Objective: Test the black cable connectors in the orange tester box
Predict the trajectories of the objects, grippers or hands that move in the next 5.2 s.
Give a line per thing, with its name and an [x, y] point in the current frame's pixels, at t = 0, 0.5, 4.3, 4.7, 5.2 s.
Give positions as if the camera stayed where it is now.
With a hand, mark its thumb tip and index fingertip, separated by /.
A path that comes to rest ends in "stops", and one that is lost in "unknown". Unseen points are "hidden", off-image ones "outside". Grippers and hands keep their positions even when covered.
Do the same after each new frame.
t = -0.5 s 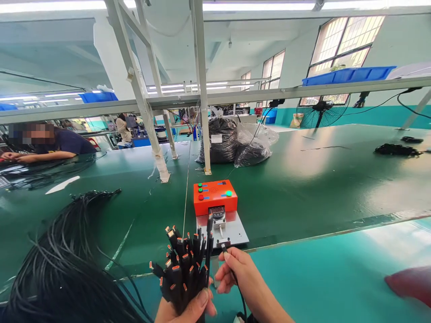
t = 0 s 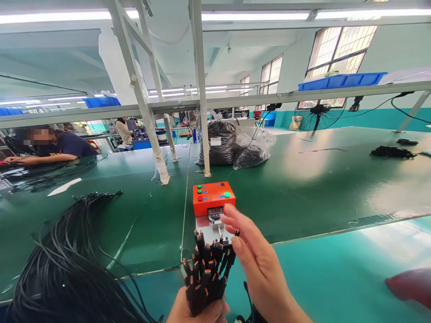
bundle of black cables with orange-tipped connectors: hidden [202, 271] [189, 265] [199, 269] [208, 280]
right hand: [238, 238]/[231, 212] [234, 247]/[231, 227] [237, 295]/[230, 286] [209, 285]/[204, 262] [219, 245]/[211, 238]

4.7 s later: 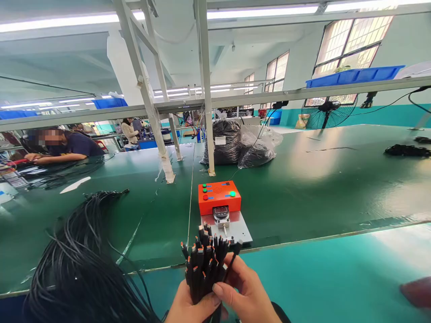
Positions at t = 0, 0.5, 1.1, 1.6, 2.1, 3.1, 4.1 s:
bundle of black cables with orange-tipped connectors: [205, 266] [215, 278] [207, 270] [199, 263] [201, 268] [207, 267] [190, 269]
single black cable: hidden hidden [228, 266] [236, 277] [227, 274] hidden hidden
left hand: [225, 289]/[227, 274] [233, 298]/[232, 260] [228, 291]/[225, 257] [220, 276]/[219, 273] [223, 282]/[219, 263] [230, 286]/[223, 267] [216, 279]/[203, 255]
right hand: [216, 283]/[210, 260] [225, 243]/[216, 236] [224, 266]/[219, 268] [239, 250]/[238, 260] [230, 253]/[227, 260] [222, 261]/[209, 249] [226, 250]/[223, 259]

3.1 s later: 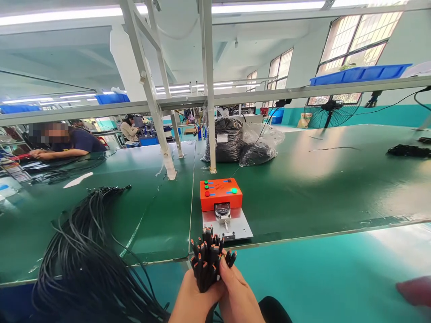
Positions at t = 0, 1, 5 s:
bundle of black cables with orange-tipped connectors: [209, 260] [192, 262] hidden
left hand: [231, 278]/[224, 261] [217, 271]/[204, 249] unknown
right hand: [224, 254]/[210, 244] [227, 245]/[224, 253] [228, 236]/[228, 249]

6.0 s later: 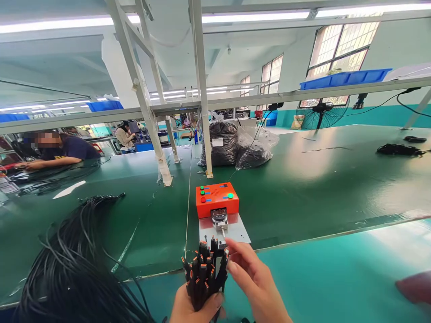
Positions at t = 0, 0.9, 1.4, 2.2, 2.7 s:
bundle of black cables with orange-tipped connectors: hidden [192, 269] [193, 273] [195, 272] [183, 271]
single black cable: [224, 265] [236, 285] [233, 280] hidden hidden
single black cable: hidden hidden hidden [218, 288] [227, 281]
right hand: [229, 261]/[224, 243] [224, 255]/[228, 271] [221, 244]/[222, 258] [222, 268]/[215, 273] [226, 249]/[222, 259]

